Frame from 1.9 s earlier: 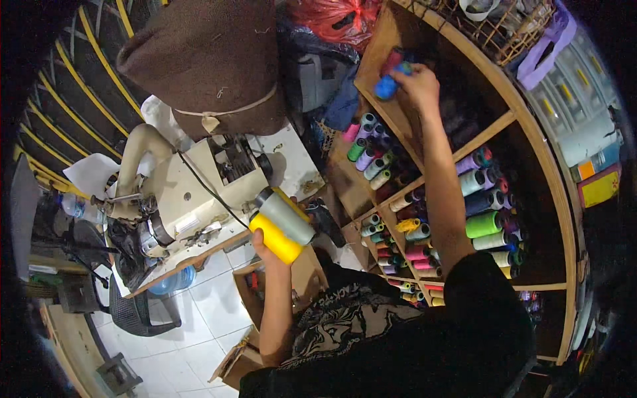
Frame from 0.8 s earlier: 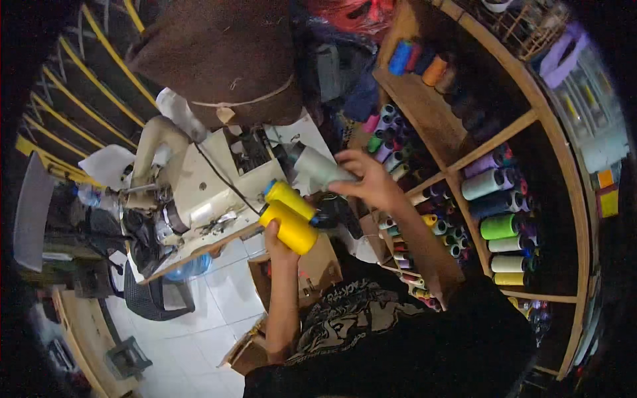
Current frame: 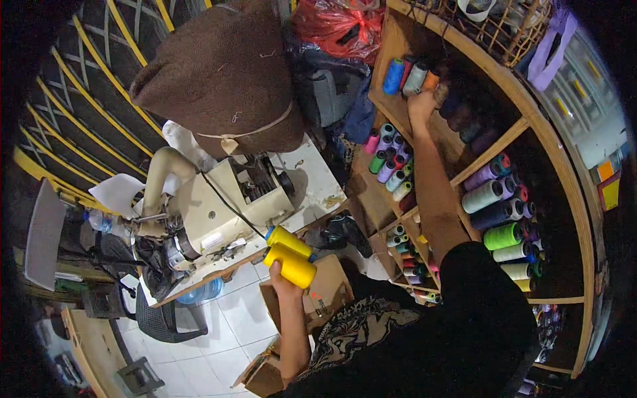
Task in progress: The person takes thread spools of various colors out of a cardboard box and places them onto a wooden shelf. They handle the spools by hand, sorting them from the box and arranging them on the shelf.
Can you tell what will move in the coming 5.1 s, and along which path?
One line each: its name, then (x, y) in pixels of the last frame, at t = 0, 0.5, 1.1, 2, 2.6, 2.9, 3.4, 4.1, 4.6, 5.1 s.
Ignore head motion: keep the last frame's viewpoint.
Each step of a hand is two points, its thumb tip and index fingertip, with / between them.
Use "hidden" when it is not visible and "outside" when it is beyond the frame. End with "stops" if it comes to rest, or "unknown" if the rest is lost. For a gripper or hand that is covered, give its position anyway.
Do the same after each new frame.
yellow thread spool with blue core: (292, 243) (301, 229) (400, 103) (401, 85) stops
golden yellow thread spool with black core: (291, 267) (299, 254) (310, 262) (303, 260) (433, 101) (429, 92) stops
lavender thread spool: hidden hidden hidden hidden hidden hidden hidden hidden (286, 286) (286, 299)
left hand: (275, 263)/(281, 241) (288, 247)/(296, 227) (305, 252)/(303, 230) (302, 246)/(294, 232) (323, 227)/(297, 200) (315, 261)/(291, 240) (313, 313)/(313, 315) (286, 288)/(279, 284) (293, 296)/(283, 292) (296, 302)/(289, 304)
right hand: (409, 91)/(419, 89) (337, 195)/(335, 185) (410, 102)/(398, 101) (375, 136)/(369, 133) (417, 110)/(434, 102) (417, 103)/(434, 96) (333, 282)/(331, 279) (292, 281)/(285, 276) (303, 280)/(298, 270) (301, 281)/(307, 275)

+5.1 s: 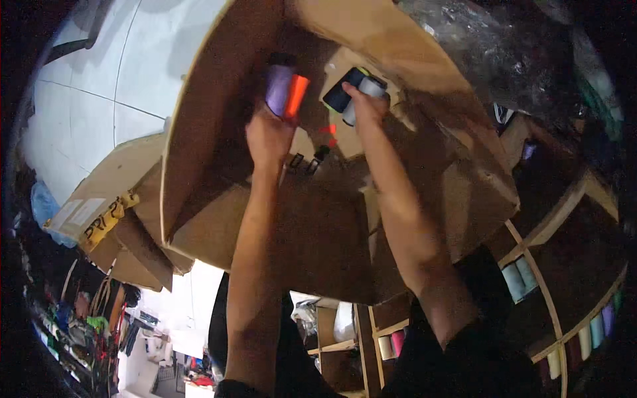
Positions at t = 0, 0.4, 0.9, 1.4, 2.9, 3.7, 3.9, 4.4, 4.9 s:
grey thread spool: (364, 99) (479, 280) hidden hidden hidden hidden hidden hidden hidden
dark navy thread spool with lime core: (344, 91) (414, 254) hidden hidden hidden hidden hidden hidden hidden
neon orange thread spool: (296, 97) (328, 196) hidden hidden hidden hidden hidden hidden hidden
lavender thread spool: (279, 88) (282, 189) hidden hidden hidden hidden hidden hidden hidden
left hand: (290, 118)/(269, 104) (338, 286)/(309, 205) unknown
right hand: (344, 86)/(362, 88) (439, 268)/(452, 197) unknown

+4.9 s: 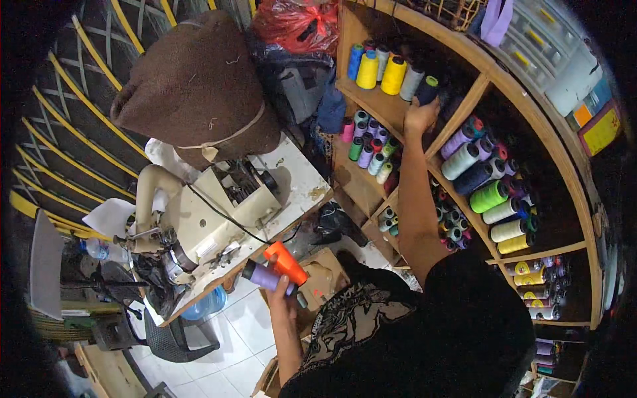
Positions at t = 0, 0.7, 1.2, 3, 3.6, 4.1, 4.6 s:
neon orange thread spool: (287, 264) (309, 235) (322, 210) (440, 104) stops
lavender thread spool: (268, 278) (285, 247) (287, 241) (435, 119) (442, 118) stops
left hand: (288, 278)/(277, 258) (311, 262)/(298, 231) (316, 248)/(302, 221) (432, 131)/(428, 106) (425, 139)/(426, 133) (358, 223)/(351, 226) (316, 302)/(312, 303)
right hand: (414, 96)/(440, 98) (317, 228)/(307, 204) (344, 212)/(347, 198) (377, 224)/(373, 212) (378, 231)/(376, 218) (342, 247)/(334, 236) (322, 286)/(320, 284)

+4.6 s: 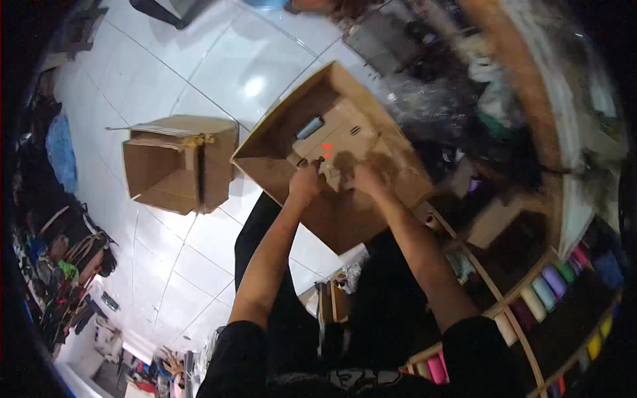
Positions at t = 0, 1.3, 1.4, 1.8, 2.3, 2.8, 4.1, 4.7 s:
pale blue thread spool: (310, 127) (543, 391) hidden hidden hidden hidden hidden hidden
large open cardboard box: (333, 154) (333, 154) (333, 154) (333, 154) (333, 154) (333, 154) (301, 118) (288, 91)
small cardboard box with flaps and yellow tape: (179, 165) (179, 165) (179, 165) (179, 165) (179, 165) (179, 165) (178, 162) (135, 185)
left hand: (329, 173)/(323, 163) (519, 389)/(553, 368) unknown
right hand: (357, 173)/(358, 166) outside/(558, 380) unknown

